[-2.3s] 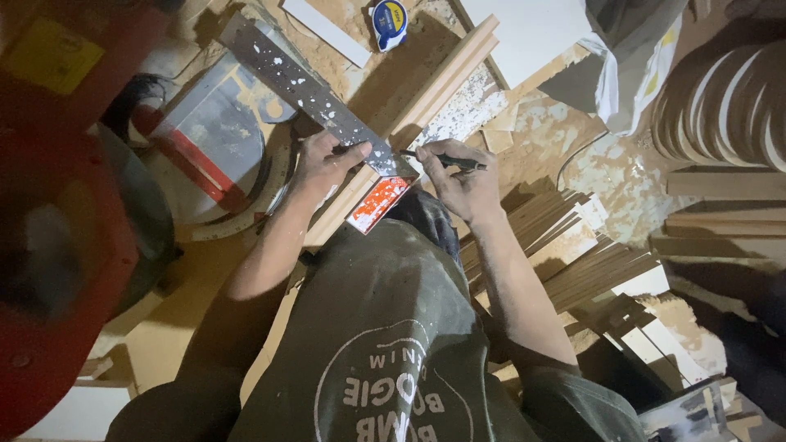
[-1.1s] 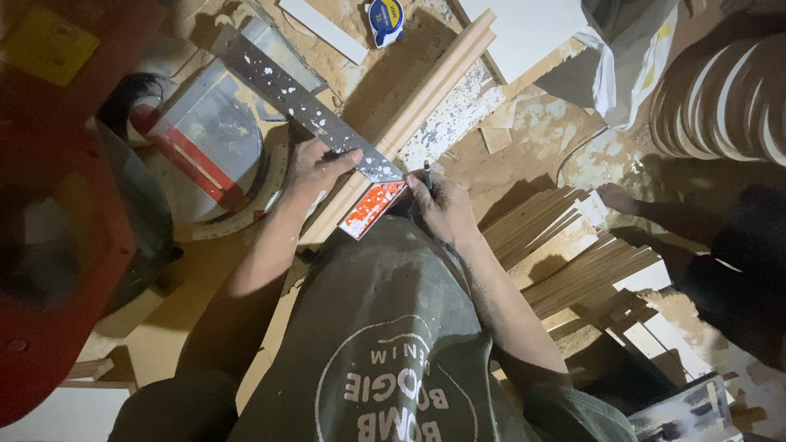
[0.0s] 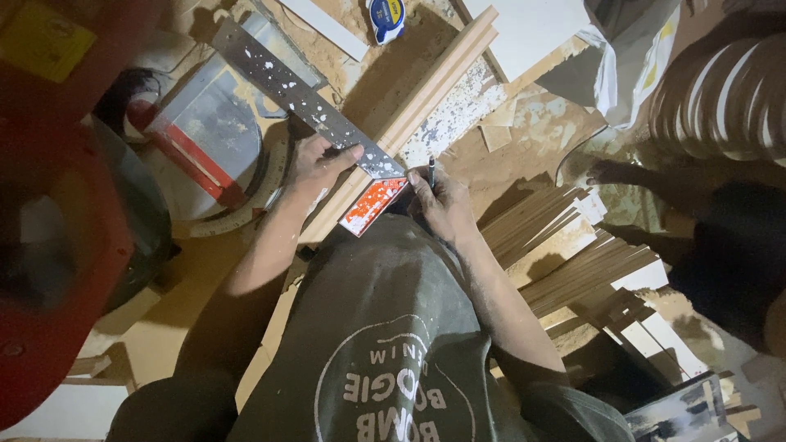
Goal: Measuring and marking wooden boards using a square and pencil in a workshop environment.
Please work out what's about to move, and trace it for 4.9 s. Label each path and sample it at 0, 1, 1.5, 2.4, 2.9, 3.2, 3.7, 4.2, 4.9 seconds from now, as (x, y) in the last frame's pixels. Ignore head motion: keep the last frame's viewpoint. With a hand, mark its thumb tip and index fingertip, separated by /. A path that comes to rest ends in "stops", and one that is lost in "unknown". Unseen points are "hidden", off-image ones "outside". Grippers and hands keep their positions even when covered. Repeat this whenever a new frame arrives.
dark green pencil: (432, 172) (430, 173) (431, 173) (432, 172) (456, 164) (428, 161) (444, 170) stops
right hand: (409, 175)/(405, 183) (409, 174)/(405, 183) (411, 175)/(408, 182) (410, 174)/(407, 182) (445, 155)/(435, 162) (404, 147)/(404, 149) (433, 156)/(431, 167) (416, 152)/(414, 162) (423, 152)/(423, 166)

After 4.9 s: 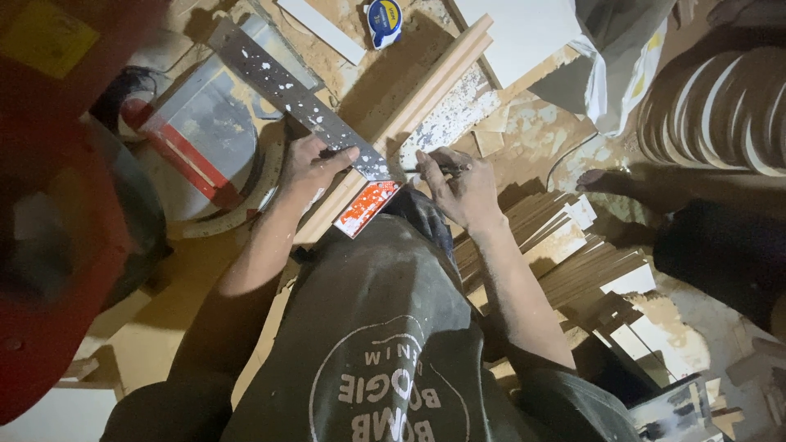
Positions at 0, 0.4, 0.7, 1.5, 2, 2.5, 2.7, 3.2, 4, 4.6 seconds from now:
metal try square with orange handle: (314, 114) (316, 114) (323, 110) (325, 108) (326, 107) (325, 107) (323, 106) (326, 111) (325, 106) (530, 84)
dark green pencil: (435, 171) (450, 171) (446, 179) (445, 180) (445, 179) (461, 164) (438, 159) (435, 165) (438, 170) (570, 174)
white laminated board: (394, 126) (395, 125) (396, 125) (396, 125) (397, 125) (398, 124) (397, 123) (401, 128) (396, 125) (409, 120)
left hand: (341, 156)/(335, 157) (346, 154)/(340, 157) (352, 152)/(345, 155) (350, 150)/(343, 149) (351, 150)/(341, 151) (353, 147)/(347, 150) (353, 146)/(346, 148) (358, 153)/(345, 155) (354, 148)/(342, 150) (365, 214)/(358, 172)
right hand: (419, 156)/(419, 169) (438, 155)/(427, 168) (425, 165)/(423, 177) (419, 167)/(418, 170) (418, 167)/(418, 170) (436, 153)/(437, 154) (414, 149)/(414, 145) (408, 151)/(408, 148) (426, 157)/(418, 164) (552, 159)/(546, 159)

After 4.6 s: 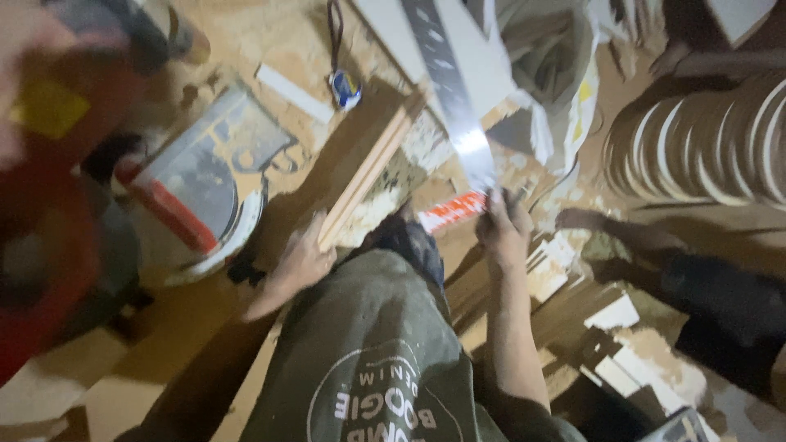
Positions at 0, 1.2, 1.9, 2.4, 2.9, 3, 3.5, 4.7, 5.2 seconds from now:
metal try square with orange handle: (464, 129) (531, 97) (464, 53) stops
dark green pencil: (508, 203) hidden (509, 103) (503, 101) stops
white laminated board: (372, 166) (486, 34) (497, 23) stops
left hand: (335, 251)/(327, 213) (462, 115)/(463, 86) (460, 59)/(445, 28) (468, 63)/(457, 29) (469, 53)/(453, 27) (469, 54)/(453, 26) (468, 61)/(454, 25) stops
right hand: (492, 190)/(487, 191) (560, 159)/(557, 160) (494, 92)/(490, 104) (488, 90)/(489, 93) stops

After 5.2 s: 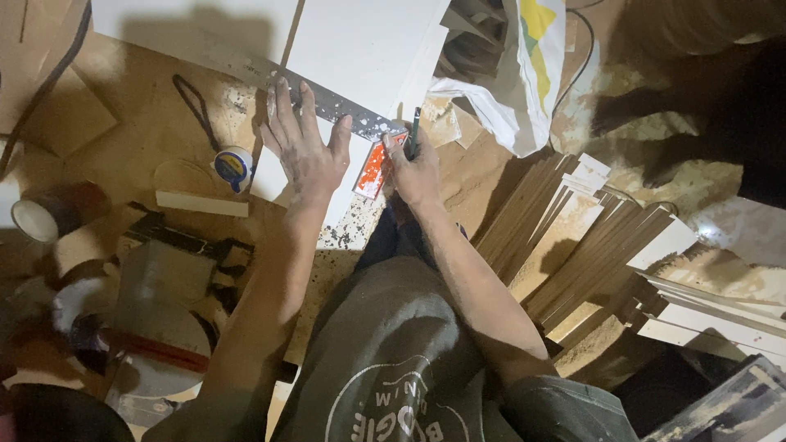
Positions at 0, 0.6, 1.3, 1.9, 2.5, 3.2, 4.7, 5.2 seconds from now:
metal try square with orange handle: (336, 107) (320, 103) (309, 98) (320, 98) (320, 102) (333, 108) (349, 101) (348, 100)
dark green pencil: (413, 131) (440, 116) (365, 89) (438, 114) (366, 90) (447, 126) (430, 131) (431, 132)
left hand: (348, 117)/(305, 84) (347, 119)/(302, 82) (343, 132)/(307, 89) (350, 120)/(308, 86) (346, 125)/(307, 88) (351, 119)/(309, 87) (357, 104)/(315, 67) (356, 107)/(314, 68)
right hand: (389, 136)/(394, 123) (444, 99)/(418, 116) (341, 87)/(345, 89) (421, 120)/(419, 119) (348, 89)/(345, 87) (435, 122)/(434, 111) (404, 135)/(417, 120) (404, 135)/(418, 124)

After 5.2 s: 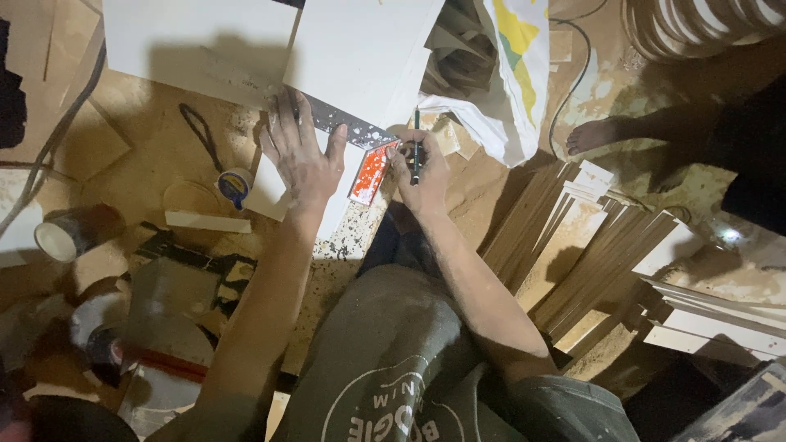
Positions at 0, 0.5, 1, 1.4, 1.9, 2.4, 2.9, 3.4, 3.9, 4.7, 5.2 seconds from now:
metal try square with orange handle: (336, 119) (336, 119) (333, 118) (333, 118) (319, 111) (317, 110) (320, 116) (319, 116) (460, 83) (359, 120) (380, 123)
dark green pencil: (416, 145) (417, 144) (414, 144) (421, 145) (366, 96) (357, 93) (422, 105) (403, 131) (533, 153) (494, 149) (472, 146)
white laminated board: (351, 86) (351, 86) (351, 86) (351, 86) (351, 86) (351, 86) (351, 86) (351, 86) (342, 82) (169, 253) (199, 231)
left hand: (345, 125)/(303, 91) (347, 126)/(303, 92) (345, 122)/(299, 90) (343, 123)/(296, 89) (341, 128)/(299, 92) (341, 130)/(299, 92) (344, 124)/(299, 90) (347, 154)/(286, 112) (361, 197)/(283, 133) (263, 310)/(150, 354) (264, 294)/(172, 311)
right hand: (391, 149)/(404, 138) (389, 147)/(402, 137) (388, 149)/(403, 138) (396, 146)/(405, 131) (339, 93)/(342, 93) (335, 90)/(339, 91) (403, 103)/(413, 115) (391, 142)/(400, 145) (508, 152)/(506, 165) (438, 149)/(440, 152) (453, 155)/(454, 161)

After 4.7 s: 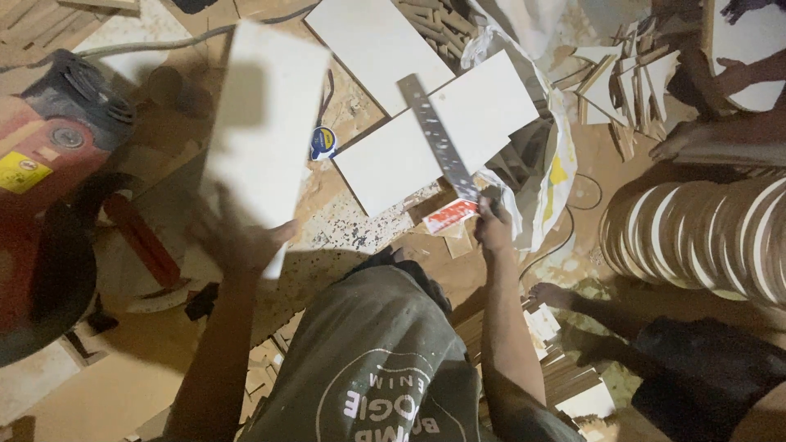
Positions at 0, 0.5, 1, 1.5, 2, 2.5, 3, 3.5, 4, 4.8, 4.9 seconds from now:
metal try square with orange handle: (442, 150) (452, 161) (479, 169) (464, 172) (491, 165) (473, 144) (471, 122) stops
dark green pencil: (521, 220) (505, 212) (524, 236) (520, 237) (550, 240) (518, 188) (517, 177) (511, 172) stops
white laminated board: (260, 141) (275, 148) (278, 135) stops
white laminated board: (432, 133) (432, 133) (451, 122) (483, 111) (503, 104) (500, 105) (485, 111) stops
left hand: (305, 223)/(225, 185) (303, 218)/(239, 177) (418, 193)/(396, 127) (465, 187)/(434, 124) (482, 182)/(450, 111) (497, 164)/(461, 108) (476, 145)/(474, 117) (479, 140)/(475, 109) stops
right hand: (483, 200)/(483, 203) (489, 211)/(487, 216) (510, 233)/(508, 238) (505, 234)/(499, 238) (530, 235)/(524, 236) (507, 183)/(503, 188) (497, 168)/(500, 171) (494, 163)/(498, 168) stops

